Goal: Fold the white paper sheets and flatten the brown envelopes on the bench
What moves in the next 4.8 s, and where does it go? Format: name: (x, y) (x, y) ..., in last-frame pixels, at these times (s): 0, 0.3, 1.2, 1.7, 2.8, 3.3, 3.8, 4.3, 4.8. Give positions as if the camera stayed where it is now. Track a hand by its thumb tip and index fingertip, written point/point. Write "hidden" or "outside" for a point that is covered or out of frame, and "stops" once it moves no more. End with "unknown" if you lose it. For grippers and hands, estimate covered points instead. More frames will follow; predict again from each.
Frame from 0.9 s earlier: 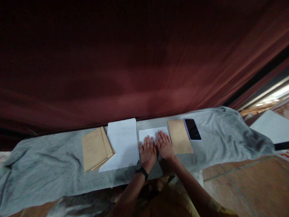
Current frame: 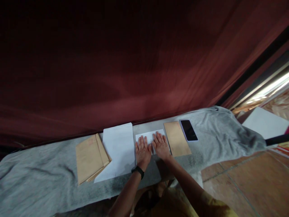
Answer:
folded white paper sheet: (151, 142) (151, 142) (151, 142) (151, 142) (151, 142) (150, 141) (153, 148) (150, 145) (149, 146)
left hand: (149, 146)/(145, 138) (149, 145)/(147, 137) (150, 143)/(146, 136) (149, 150)/(146, 141) (143, 156)/(149, 149) (143, 150)/(145, 151) (142, 145)/(140, 138) (139, 145)/(141, 134) (139, 147)/(139, 139)
right hand: (154, 143)/(154, 135) (155, 141)/(157, 133) (155, 141)/(157, 133) (155, 141)/(157, 133) (157, 155)/(156, 146) (164, 149)/(160, 147) (166, 134)/(164, 133) (156, 143)/(154, 135) (155, 145)/(154, 138)

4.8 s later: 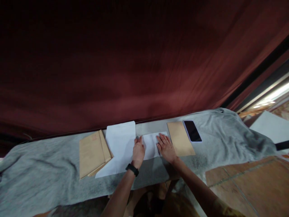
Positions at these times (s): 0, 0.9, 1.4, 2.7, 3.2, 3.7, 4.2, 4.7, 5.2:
folded white paper sheet: (152, 145) (154, 145) (154, 145) (156, 131) (157, 147) (156, 143) stops
left hand: (141, 145)/(142, 137) (154, 145)/(148, 137) (152, 145)/(145, 137) (147, 141)/(146, 134) unknown
right hand: (158, 144)/(156, 137) (157, 145)/(156, 137) (155, 143)/(156, 134) (167, 131)/(163, 130) (159, 168)/(154, 159) (157, 165)/(153, 158) (155, 167)/(152, 157) (155, 168)/(152, 157) (160, 158)/(157, 151)

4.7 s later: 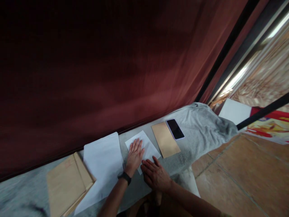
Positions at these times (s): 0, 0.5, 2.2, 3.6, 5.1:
left hand: (143, 150)/(143, 141) (145, 174)/(146, 163) (139, 160)/(136, 154) (139, 163)/(138, 160) (148, 148)/(149, 140)
right hand: (144, 178)/(140, 168) (149, 166)/(145, 159) (150, 171)/(149, 159) (144, 162)/(139, 155) (145, 170)/(144, 158)

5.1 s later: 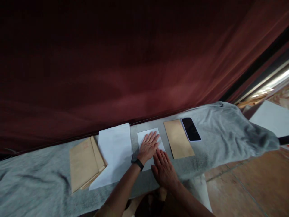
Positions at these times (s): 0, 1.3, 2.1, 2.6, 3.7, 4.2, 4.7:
left hand: (157, 144)/(159, 136) (156, 178)/(156, 165) (156, 181)/(157, 165) (156, 180)/(158, 165) (151, 153)/(145, 144) (160, 151)/(159, 142) (159, 138)/(159, 130)
right hand: (153, 166)/(153, 153) (146, 155)/(141, 148) (143, 156)/(137, 151) (149, 140)/(147, 132) (159, 165)/(158, 153) stops

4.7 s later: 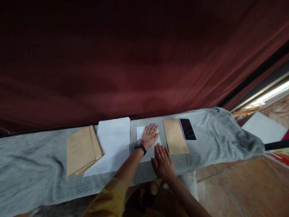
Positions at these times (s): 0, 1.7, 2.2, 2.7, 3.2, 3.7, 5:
folded white paper sheet: (149, 142) (148, 142) (147, 139) (148, 143) (148, 152) (148, 152) (146, 147)
left hand: (158, 134)/(158, 127) (139, 139)/(139, 136) (141, 137)/(139, 141) (137, 150)/(142, 147) (132, 163)/(145, 155) (155, 146)/(155, 137) (138, 157)/(137, 159)
right hand: (154, 159)/(156, 147) (153, 148)/(156, 138) (158, 141)/(161, 132) (161, 147)/(156, 143) (164, 166)/(155, 155) (160, 169)/(154, 158) (158, 154)/(158, 154)

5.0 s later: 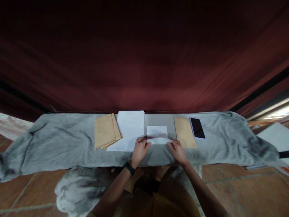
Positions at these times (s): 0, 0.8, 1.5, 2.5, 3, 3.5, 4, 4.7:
left hand: (150, 143)/(149, 145) (148, 134)/(147, 126) (148, 136)/(149, 131) (160, 144)/(162, 134) (155, 142)/(153, 133) (164, 136)/(160, 128) (155, 136)/(152, 127) (155, 135)/(152, 128)
right hand: (168, 143)/(168, 144) (166, 134)/(167, 129) (165, 134)/(167, 131) (156, 139)/(155, 131) (161, 141)/(164, 132) (165, 142)/(164, 133) (159, 136)/(161, 128) (162, 135)/(163, 128)

